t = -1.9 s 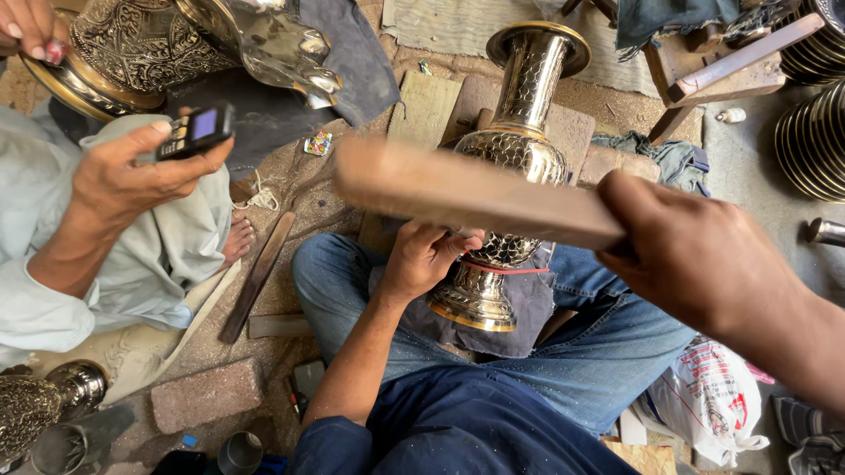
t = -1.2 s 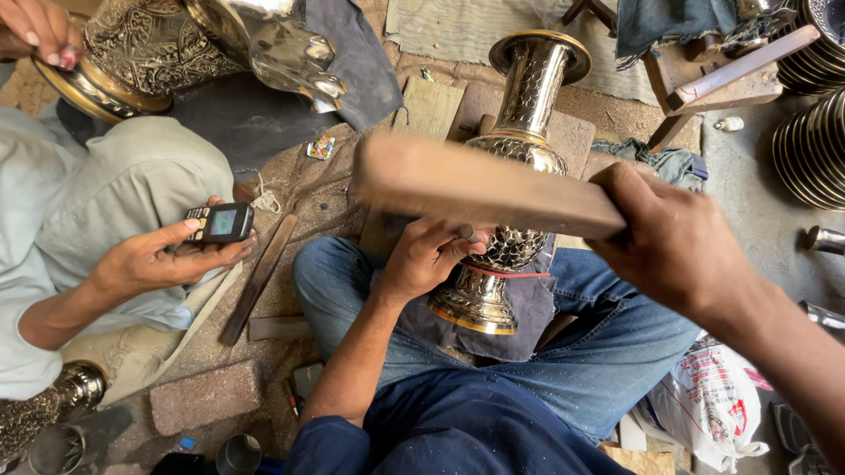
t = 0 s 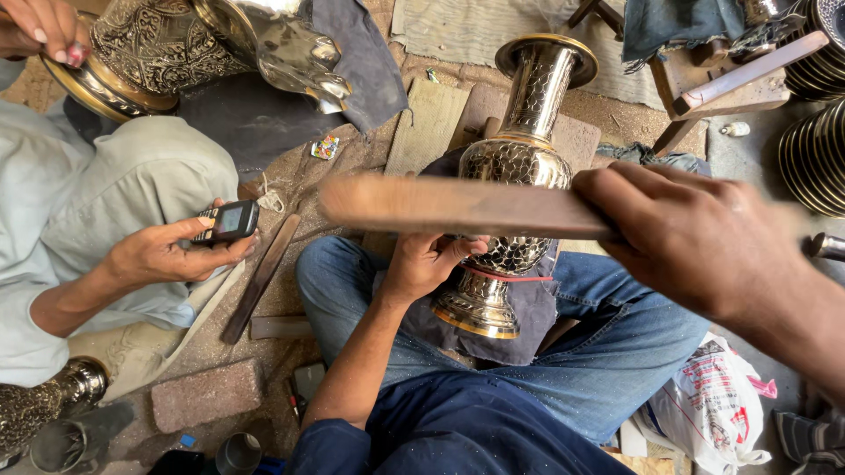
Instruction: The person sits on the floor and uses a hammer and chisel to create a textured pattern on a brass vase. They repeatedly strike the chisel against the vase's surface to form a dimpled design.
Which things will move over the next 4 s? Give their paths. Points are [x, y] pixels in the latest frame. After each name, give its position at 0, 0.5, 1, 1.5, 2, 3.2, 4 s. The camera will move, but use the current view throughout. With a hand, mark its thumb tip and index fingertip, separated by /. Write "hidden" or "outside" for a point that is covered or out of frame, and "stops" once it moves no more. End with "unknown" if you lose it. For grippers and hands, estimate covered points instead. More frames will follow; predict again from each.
flat wooden mallet stick: [535, 211] [547, 215] [574, 224] [588, 225] [581, 241] [626, 243] [606, 188]
small metal chisel: [470, 240] [468, 240] [468, 238] [469, 235] hidden [490, 236] [462, 221]
left hand: [481, 248]/[479, 230] [481, 244]/[480, 227] [479, 245]/[481, 228] [482, 245]/[481, 226] [482, 246]/[483, 226] [485, 249]/[497, 230] [477, 235]/[476, 211]
right hand: [603, 243]/[601, 203] [605, 235]/[602, 192] [618, 236]/[615, 212] [632, 255]/[636, 222] [636, 272]/[635, 234] [643, 292]/[654, 248] [642, 249]/[665, 190]

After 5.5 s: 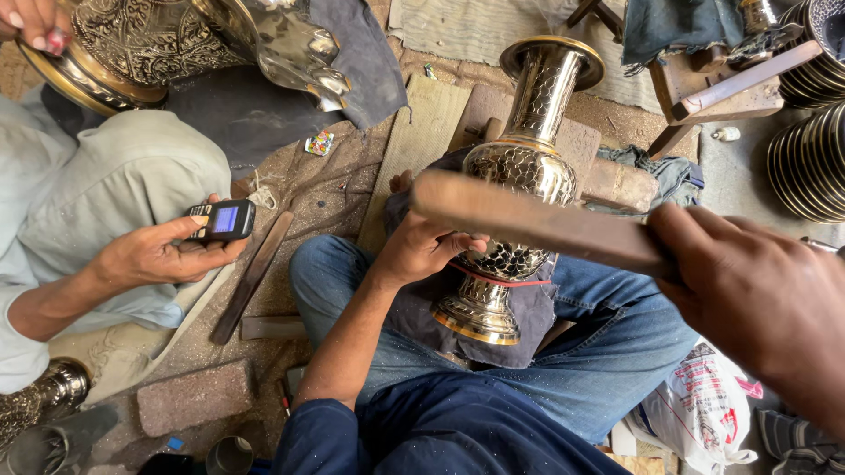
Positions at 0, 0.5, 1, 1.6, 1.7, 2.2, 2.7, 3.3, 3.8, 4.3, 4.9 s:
flat wooden mallet stick: [594, 235] [614, 233] [561, 166] [568, 214] [582, 178] [592, 213] [618, 175] [597, 155] [595, 165] [591, 165] [617, 159]
small metal chisel: hidden [470, 237] [477, 221] [474, 233] [479, 224] [482, 225] [464, 208] [471, 215] [474, 217] [474, 210] [475, 209]
left hand: [479, 244]/[486, 228] [479, 241]/[480, 221] [488, 239]/[492, 212] [488, 243]/[492, 220] [488, 244]/[491, 221] [490, 243]/[496, 222] [475, 222]/[471, 205] [491, 225]/[481, 207] [490, 226]/[485, 198] [488, 225]/[487, 201] [489, 225]/[493, 194]
right hand: [654, 271]/[669, 238] [669, 269]/[686, 238] [622, 232]/[624, 205] [617, 238]/[638, 204] [640, 254]/[664, 234] [652, 249]/[670, 230] [655, 234]/[683, 190] [634, 182]/[640, 125] [618, 172]/[636, 151] [634, 197]/[654, 167] [655, 180]/[656, 144]

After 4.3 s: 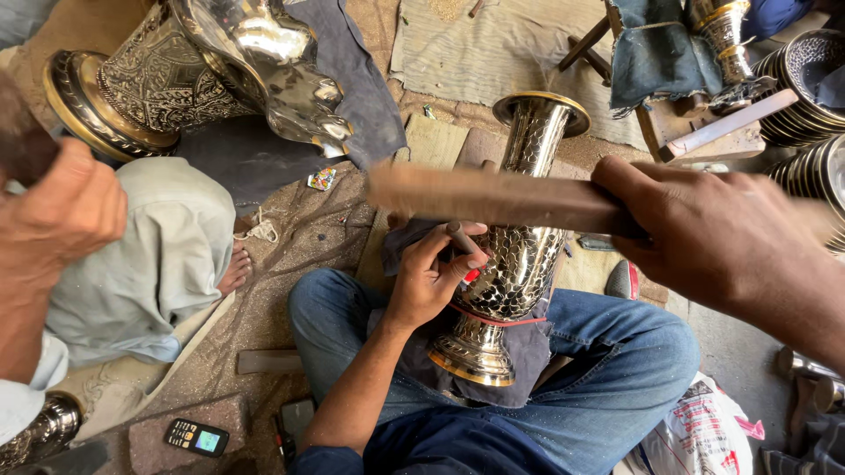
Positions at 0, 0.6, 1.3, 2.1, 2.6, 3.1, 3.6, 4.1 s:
flat wooden mallet stick: [574, 206] [600, 199] [569, 213] [576, 225] [577, 234] [589, 235] [585, 250] [546, 205]
small metal chisel: [465, 247] [465, 247] [466, 252] [466, 260] [464, 265] [465, 262] [464, 269] [465, 258]
left hand: [479, 262]/[478, 238] [480, 262]/[482, 232] [482, 268]/[484, 241] [480, 270]/[482, 246] [478, 276]/[480, 258] stops
right hand: [616, 236]/[633, 208] [636, 220]/[636, 185] [575, 232]/[584, 206] [604, 243]/[604, 219] [608, 254]/[604, 227] [621, 250]/[624, 233] [616, 262]/[627, 238] [601, 276]/[620, 243]

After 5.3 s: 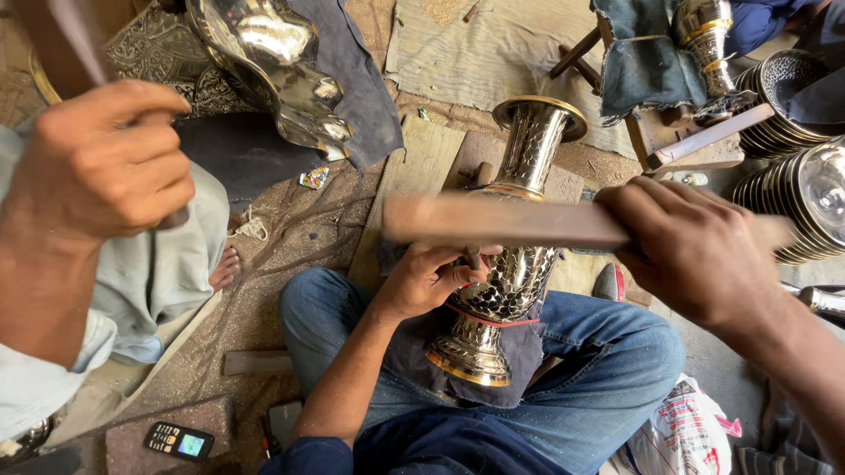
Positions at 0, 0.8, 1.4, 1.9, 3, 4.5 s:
flat wooden mallet stick: [574, 226] [598, 291] [643, 317] [598, 260] [635, 312] [665, 253]
small metal chisel: [474, 261] [447, 222] [427, 194] [423, 189] [524, 259] [531, 259]
brass vase with dimpled pattern: [507, 239] [507, 239] [507, 239] [488, 235] [495, 235] [495, 235]
left hand: [482, 281]/[492, 254] [480, 284]/[481, 257] [439, 200]/[435, 175] [429, 205]/[439, 185] [523, 273]/[524, 247] [528, 283]/[536, 250]
right hand: [612, 240]/[613, 211] [641, 313]/[654, 298] [576, 348]/[585, 334] [549, 295]/[542, 281] [550, 321]/[552, 301] [627, 294]/[659, 270]

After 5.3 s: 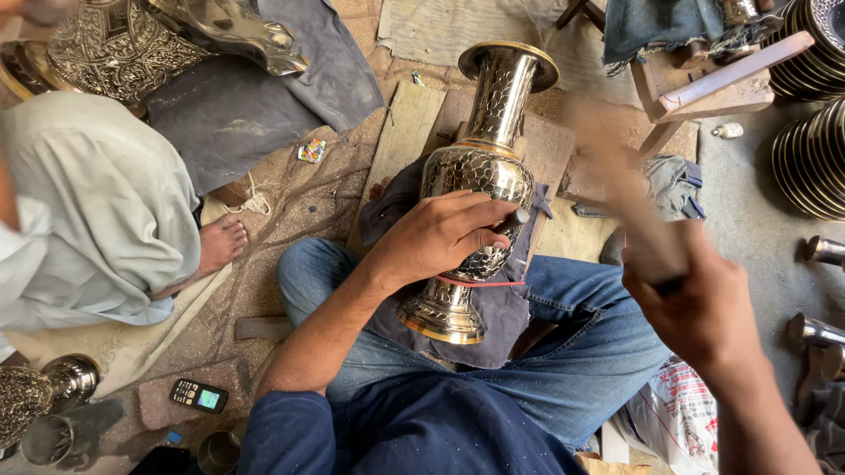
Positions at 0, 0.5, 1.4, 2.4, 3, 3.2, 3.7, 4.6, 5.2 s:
flat wooden mallet stick: [634, 211] [746, 247] [612, 255] [656, 276] [658, 265] [702, 238] [531, 243] [580, 265] [591, 265]
small metal chisel: [512, 220] [517, 220] [520, 227] [523, 240] [477, 209] [471, 236] hidden hidden hidden
left hand: [507, 246]/[514, 208] [508, 247]/[515, 213] [511, 250]/[526, 212] [508, 252]/[539, 225] [494, 234]/[503, 221] [487, 249]/[486, 232] [474, 244]/[475, 230] [476, 251]/[478, 231] [475, 253]/[479, 233]
right hand: [632, 262]/[666, 240] [626, 244]/[658, 232] [628, 297]/[656, 274] [630, 319]/[662, 306] [629, 316]/[656, 311] [634, 295]/[663, 287] [584, 282]/[597, 237] [605, 276]/[614, 241] [610, 280]/[614, 255]

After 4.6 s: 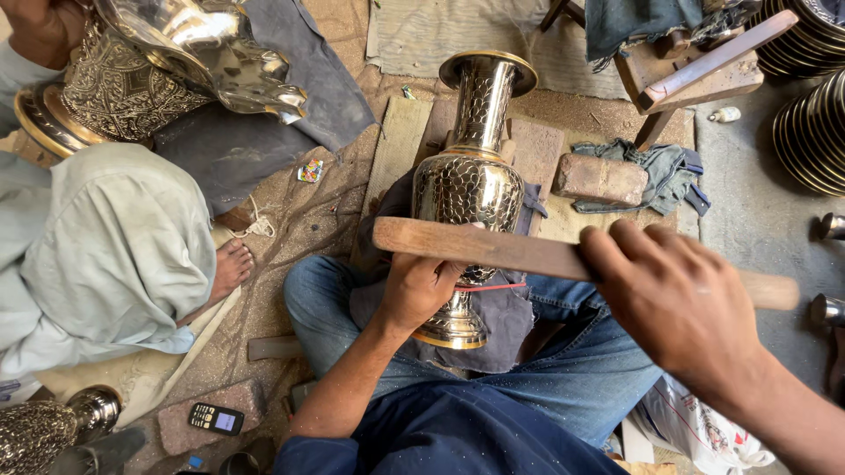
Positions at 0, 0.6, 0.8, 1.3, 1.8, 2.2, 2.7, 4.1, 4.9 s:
flat wooden mallet stick: [574, 261] [585, 261] [592, 270] [597, 277] [621, 285] [638, 253] [559, 243] [635, 258] [625, 287]
small metal chisel: hidden hidden hidden hidden hidden [485, 260] [471, 254] [470, 247] [473, 253]
left hand: [471, 255]/[471, 235] [471, 257]/[473, 237] [470, 257]/[472, 240] [471, 260]/[474, 246] [476, 260]/[476, 242] [483, 267]/[488, 250] [474, 263]/[473, 247] [473, 260]/[478, 238] [476, 266]/[483, 244]
right hand: [599, 271]/[605, 235] [605, 275]/[606, 249] [617, 280]/[616, 252] [630, 302]/[646, 276] [651, 308]/[658, 279] [654, 271]/[669, 251] [600, 280]/[612, 237] [626, 298]/[654, 275] [646, 326]/[666, 294]

